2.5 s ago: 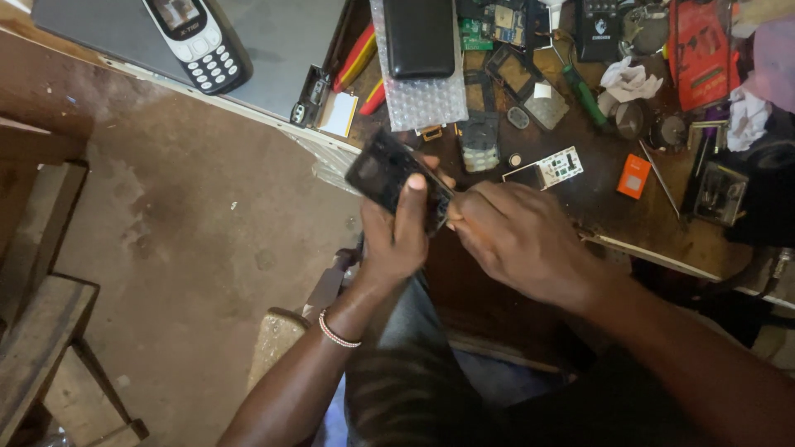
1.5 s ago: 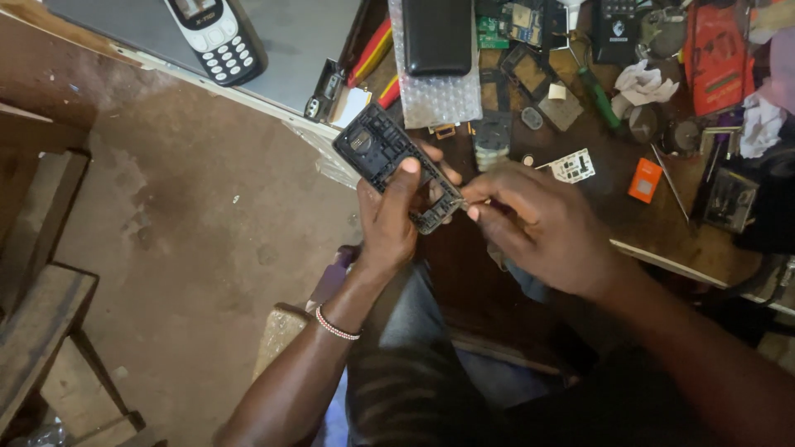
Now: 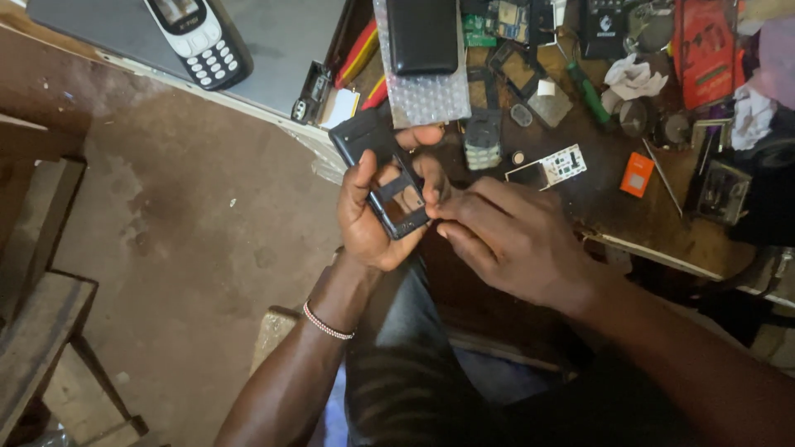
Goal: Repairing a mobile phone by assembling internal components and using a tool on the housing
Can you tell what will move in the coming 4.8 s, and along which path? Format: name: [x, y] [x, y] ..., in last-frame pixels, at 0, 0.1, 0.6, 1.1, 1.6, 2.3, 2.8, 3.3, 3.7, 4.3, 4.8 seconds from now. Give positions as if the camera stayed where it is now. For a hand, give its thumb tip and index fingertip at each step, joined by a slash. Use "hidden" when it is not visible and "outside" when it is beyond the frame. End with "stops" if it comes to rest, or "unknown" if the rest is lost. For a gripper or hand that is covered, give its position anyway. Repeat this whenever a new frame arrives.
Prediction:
black phone housing frame: [381, 174] [381, 176] [382, 175] [385, 174] [426, 191] [365, 167] [351, 165] [366, 173] [362, 164] [347, 158] [339, 160]
left hand: [364, 156]/[433, 127] [365, 156]/[436, 129] [366, 156]/[442, 125] [364, 153]/[441, 138] [378, 166]/[486, 156] [314, 155]/[421, 127] [299, 147]/[406, 114] [308, 156]/[399, 104] [299, 152]/[400, 115] [286, 152]/[378, 116] [281, 161]/[363, 127]
right hand: [440, 221]/[439, 213] [437, 221]/[435, 218] [439, 225]/[439, 222] [602, 137]/[604, 131] [643, 109]/[634, 100] [525, 27]/[542, 30] [566, 24]/[566, 27] [584, 106]/[565, 92] [425, 226]/[423, 205] [407, 230]/[415, 218] [408, 223]/[424, 215]

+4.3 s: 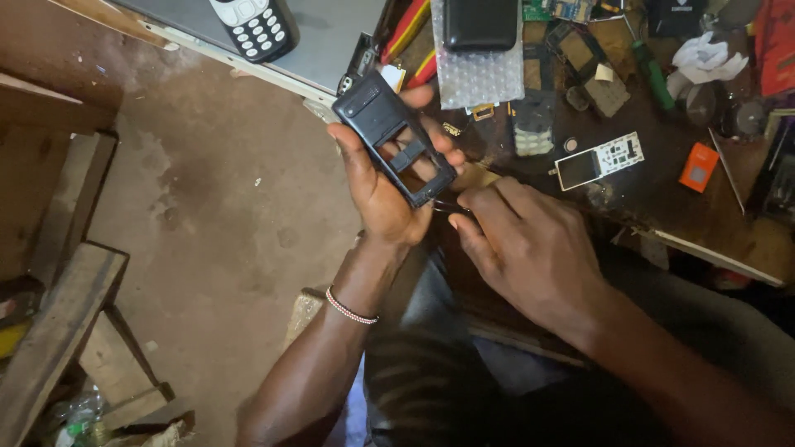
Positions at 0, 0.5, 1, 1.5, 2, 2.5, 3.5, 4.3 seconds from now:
black curved-tip tweezers: [460, 210] [464, 204] [473, 195] [478, 186] [460, 191] [473, 204] [485, 190] [482, 179]
left hand: [331, 130]/[429, 94] [327, 140]/[413, 106] [333, 146]/[403, 101] [345, 152]/[399, 104] [353, 137]/[395, 116] [354, 132]/[422, 121] [366, 132]/[408, 121] [367, 133]/[406, 120]
right hand: [455, 218]/[463, 205] [458, 211]/[474, 203] [470, 201]/[487, 198] [484, 196]/[497, 208] [476, 192]/[478, 202] [472, 220]/[479, 191] [473, 205]/[496, 180] [474, 189]/[491, 192]

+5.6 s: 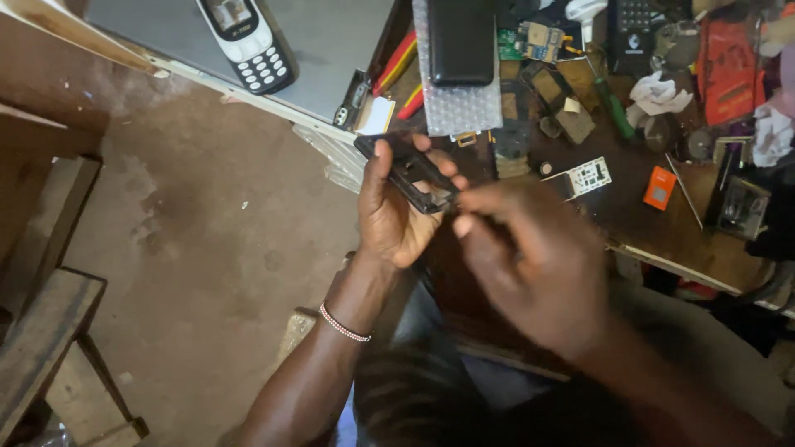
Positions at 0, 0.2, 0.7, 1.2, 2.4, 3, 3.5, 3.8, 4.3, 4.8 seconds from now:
black phone housing frame: [407, 173] [401, 175] [406, 177] [407, 180] [391, 175] [401, 181] [406, 183] [403, 180] [363, 161] [366, 163]
black curved-tip tweezers: [466, 212] [473, 216] [459, 220] [455, 222] [456, 217] [445, 225] [434, 244] [423, 267] [413, 262] [430, 242]
left hand: [381, 146]/[426, 147] [383, 151]/[421, 140] [391, 158]/[428, 141] [398, 162]/[431, 143] [379, 157]/[420, 129] [393, 163]/[434, 135] [401, 167]/[446, 141] [404, 165]/[432, 133] [354, 151]/[395, 93] [355, 150]/[399, 102]
right hand: [468, 219]/[464, 201] [478, 223]/[474, 208] [470, 232]/[469, 217] [470, 231]/[465, 226] [467, 229]/[464, 216] [457, 235]/[450, 229] [447, 252]/[439, 259] [440, 272]/[425, 275] [418, 272]/[412, 259] [428, 247]/[428, 233]

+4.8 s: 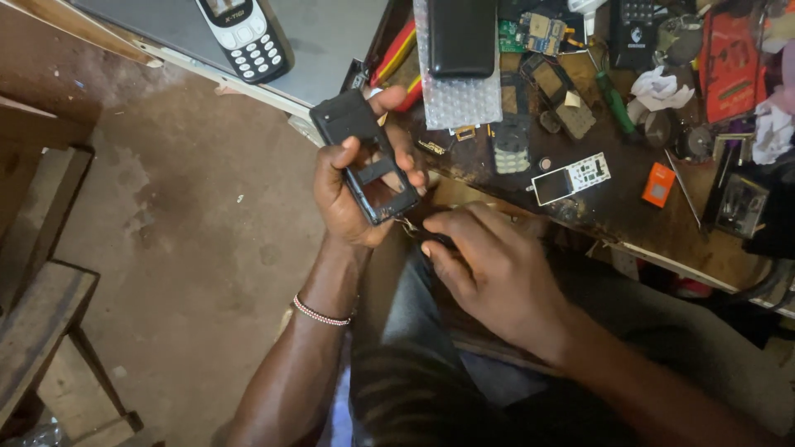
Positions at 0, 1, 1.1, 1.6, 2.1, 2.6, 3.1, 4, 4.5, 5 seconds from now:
black phone housing frame: [365, 156] [354, 150] [354, 150] [363, 154] [382, 162] [382, 161] [365, 155] [385, 162] [388, 161] [380, 157]
black curved-tip tweezers: [430, 237] [427, 240] [434, 247] [427, 237] [421, 247] [402, 256] [430, 230] [422, 238] [425, 245] [432, 240]
left hand: [354, 143]/[399, 94] [344, 135]/[385, 92] [343, 135]/[384, 91] [352, 138]/[395, 96] [367, 140]/[417, 106] [370, 141]/[414, 105] [352, 135]/[393, 97] [370, 140]/[427, 109] [372, 138]/[431, 111] [364, 132]/[419, 106]
right hand: [428, 242]/[428, 229] [420, 251]/[404, 227] [421, 258]/[406, 225] [435, 247]/[438, 238] [423, 257]/[414, 234] [422, 263]/[400, 246] [444, 244]/[433, 227] [434, 247]/[440, 244] [440, 256]/[444, 252] [439, 248]/[443, 241]

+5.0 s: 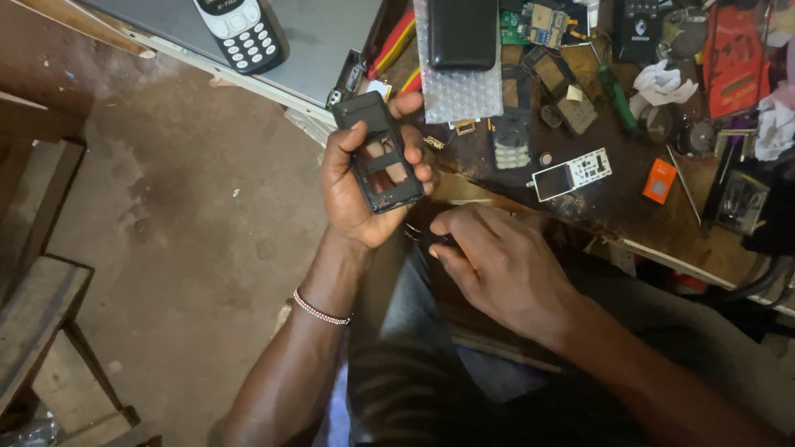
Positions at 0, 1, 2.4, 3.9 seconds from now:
black phone housing frame: [378, 151] [393, 162] stops
left hand: [362, 126]/[418, 100] [391, 141]/[436, 108] [400, 141]/[444, 116] [392, 138]/[442, 117]
right hand: [438, 245]/[442, 238] [439, 233]/[443, 229] [450, 229]/[440, 231] [437, 234]/[444, 225]

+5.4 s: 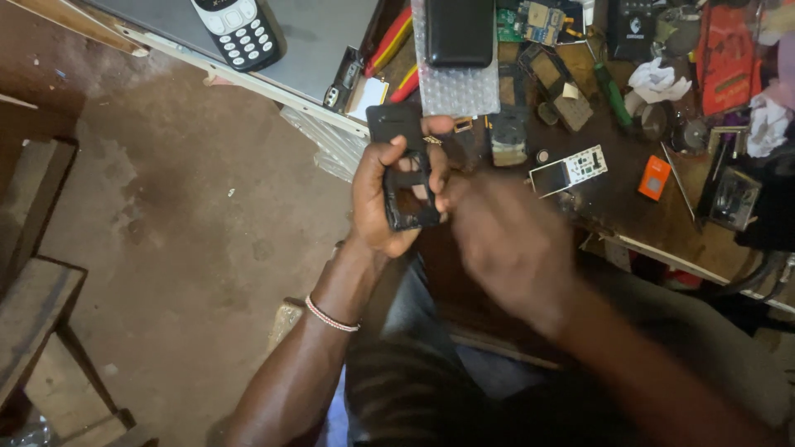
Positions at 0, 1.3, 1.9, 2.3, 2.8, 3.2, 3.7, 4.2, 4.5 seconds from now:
black phone housing frame: [404, 166] [394, 162] [385, 160] [379, 162] [381, 163] [372, 160] [371, 163] [372, 166] [367, 162]
black curved-tip tweezers: hidden [419, 216] [431, 215] [424, 218] [435, 197] [433, 214] [424, 216] [426, 203] [429, 206]
left hand: [399, 139]/[448, 125] [386, 136]/[437, 119] [373, 136]/[424, 112] [363, 138]/[407, 108] [365, 140]/[412, 109] [352, 138]/[396, 108] [352, 143]/[390, 108] [351, 142]/[394, 111] [347, 140]/[388, 109]
right hand: [457, 207]/[446, 189] [440, 222]/[434, 222] [430, 227]/[437, 210] [429, 228]/[436, 221] [452, 207]/[445, 210] [429, 228]/[441, 214] [425, 226]/[436, 219] [440, 215]/[429, 207] [435, 219]/[443, 213]

